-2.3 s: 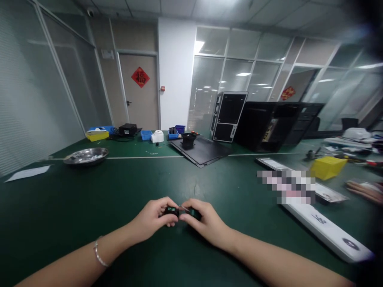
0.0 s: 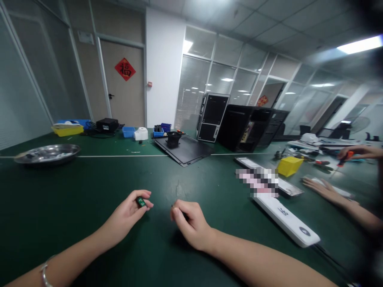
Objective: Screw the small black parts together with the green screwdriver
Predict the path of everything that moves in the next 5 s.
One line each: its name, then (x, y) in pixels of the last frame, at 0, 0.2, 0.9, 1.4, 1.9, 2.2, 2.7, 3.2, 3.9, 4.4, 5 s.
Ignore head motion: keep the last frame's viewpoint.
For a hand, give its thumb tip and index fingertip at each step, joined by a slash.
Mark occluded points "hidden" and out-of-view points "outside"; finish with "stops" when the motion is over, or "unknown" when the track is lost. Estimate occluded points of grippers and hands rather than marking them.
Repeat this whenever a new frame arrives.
small black plastic part with green label: (141, 203) (143, 201) (147, 202) (141, 201) (148, 207) (150, 208) (150, 211) (149, 212) (149, 210) (148, 209) (153, 211)
green-handled screwdriver: (183, 214) (180, 214) (177, 215) (174, 213) (172, 213) (173, 215) (173, 216) (171, 216) (170, 215) (169, 215) (172, 212)
left hand: (149, 204)/(151, 194) (148, 202)/(153, 187) (149, 202)/(154, 193) (150, 206)/(150, 193) (153, 212)/(157, 203) (153, 213)/(158, 205) (154, 216)/(157, 209) (154, 216)/(157, 209) (154, 214)/(157, 207) (150, 210)/(161, 203) (153, 210)/(157, 200)
right hand: (173, 209)/(175, 224) (170, 211)/(175, 226) (166, 214)/(169, 226) (165, 212)/(167, 223) (164, 212)/(158, 212) (165, 213)/(158, 215) (164, 215)/(157, 215) (163, 215)/(155, 216) (162, 214)/(156, 216) (161, 214)/(157, 217) (165, 210)/(160, 212)

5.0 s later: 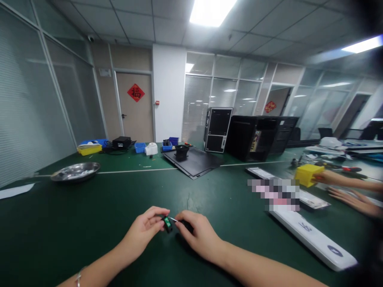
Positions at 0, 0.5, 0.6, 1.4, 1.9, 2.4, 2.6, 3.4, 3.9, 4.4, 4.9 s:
small black plastic part with green label: (167, 224) (164, 219) (163, 219) (164, 227) (160, 219) (167, 234) (163, 231) (163, 231) (165, 222) (168, 226) (167, 225)
green-handled screwdriver: (185, 226) (185, 225) (185, 225) (185, 231) (185, 226) (187, 222) (188, 221) (196, 212) (193, 215) (186, 225) (189, 224)
left hand: (167, 222)/(170, 213) (167, 224)/(164, 217) (166, 222)/(164, 216) (169, 230)/(170, 222) (165, 220)/(167, 219) (166, 230)/(175, 229) (169, 234)/(170, 225) (168, 233)/(166, 231) (166, 228)/(171, 216) (171, 236)/(173, 220) (171, 235)/(172, 221)
right hand: (178, 223)/(173, 225) (177, 224)/(172, 226) (177, 224)/(172, 226) (177, 228)/(171, 231) (177, 226)/(172, 227) (179, 221)/(174, 223) (180, 222)/(177, 223) (185, 217)/(188, 216) (176, 220)/(179, 219) (172, 236)/(171, 222) (176, 231)/(175, 222)

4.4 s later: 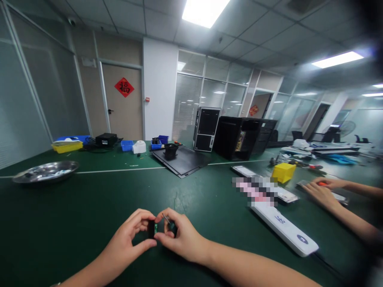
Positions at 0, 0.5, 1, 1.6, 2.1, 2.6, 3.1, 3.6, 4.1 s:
small black plastic part with green label: (152, 229) (152, 227) (147, 223) (148, 224) (151, 232) (150, 228) (147, 225) (144, 225) (144, 222)
green-handled screwdriver: (172, 226) (174, 226) (174, 223) (170, 223) (164, 229) (167, 225) (185, 213) (174, 221) (171, 224)
left hand: (155, 239)/(157, 222) (155, 238)/(157, 222) (152, 229)/(154, 214) (153, 230)/(155, 218) (154, 238)/(152, 229) (154, 236)/(156, 228) (153, 227)/(155, 223) (150, 226)/(152, 223) (149, 227)/(149, 218)
right hand: (156, 239)/(156, 224) (160, 233)/(160, 224) (161, 229)/(162, 227) (160, 229)/(158, 223) (159, 236)/(158, 228) (160, 235)/(159, 225) (173, 209)/(182, 220) (164, 222)/(171, 228) (163, 223)/(159, 226)

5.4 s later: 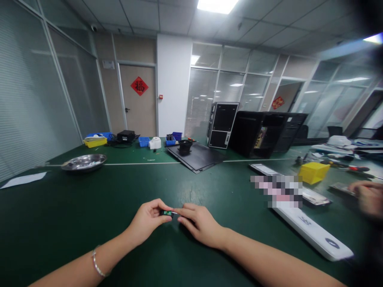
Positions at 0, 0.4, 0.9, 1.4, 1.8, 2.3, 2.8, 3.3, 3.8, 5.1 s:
small black plastic part with green label: (168, 214) (168, 212) (165, 207) (165, 209) (169, 204) (169, 209) (168, 207) (168, 209) (167, 208) (169, 214)
green-handled screwdriver: (187, 218) (187, 217) (203, 212) (204, 203) (190, 211) (191, 213) (202, 197) (198, 200) (191, 213) (188, 220)
left hand: (173, 219)/(168, 212) (174, 218)/(169, 211) (171, 208)/(172, 205) (172, 207)/(173, 206) (170, 203)/(175, 198) (176, 220)/(173, 206) (174, 212)/(176, 202) (175, 212)/(174, 208) (174, 211)/(173, 206) (176, 218)/(175, 212)
right hand: (179, 219)/(171, 214) (180, 218)/(172, 216) (191, 205)/(199, 221) (201, 196)/(202, 214) (180, 207)/(181, 217) (181, 208)/(182, 221) (200, 188)/(197, 205) (196, 193)/(196, 211) (184, 207)/(184, 215) (181, 217)/(176, 220)

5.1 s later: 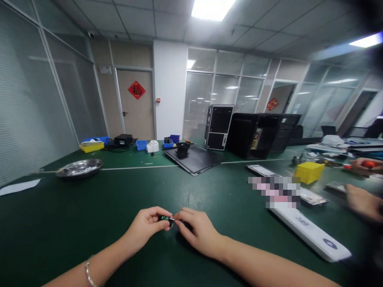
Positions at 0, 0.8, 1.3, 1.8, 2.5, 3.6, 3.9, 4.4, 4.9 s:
small black plastic part with green label: (165, 220) (166, 221) (166, 219) (163, 216) (161, 221) (152, 216) (165, 216) (167, 209) (166, 213)
green-handled screwdriver: (186, 225) (184, 226) (184, 224) (181, 222) (185, 227) (193, 222) (193, 214) (190, 213) (188, 219)
left hand: (173, 224)/(172, 217) (172, 226)/(173, 219) (174, 224)/(174, 218) (168, 220)/(168, 211) (164, 226)/(167, 213) (158, 213)/(160, 208) (170, 217)/(172, 212) (171, 211)/(172, 206) (171, 217)/(173, 211)
right hand: (178, 222)/(173, 225) (177, 225)/(173, 227) (175, 225)/(172, 224) (173, 225)/(171, 220) (177, 226)/(175, 231) (182, 218)/(179, 227) (185, 215)/(179, 208) (183, 216)/(176, 207) (181, 222)/(172, 215)

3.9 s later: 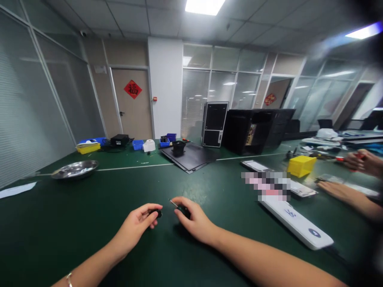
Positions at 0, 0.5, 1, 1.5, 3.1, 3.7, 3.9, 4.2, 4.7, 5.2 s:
green-handled screwdriver: (183, 210) (180, 209) (178, 215) (178, 216) (175, 220) (176, 220) (177, 219) (178, 215) stops
left hand: (159, 214)/(163, 209) (162, 208)/(164, 203) (162, 214)/(165, 208) (162, 215)/(165, 210) (161, 215)/(162, 215) (161, 216)/(162, 217) (162, 215)/(163, 216) (162, 214)/(164, 215) (162, 212)/(161, 207) (164, 217)/(163, 210)
right hand: (175, 211)/(170, 205) (174, 212)/(167, 204) (172, 218)/(162, 212) (172, 220)/(162, 213) unknown

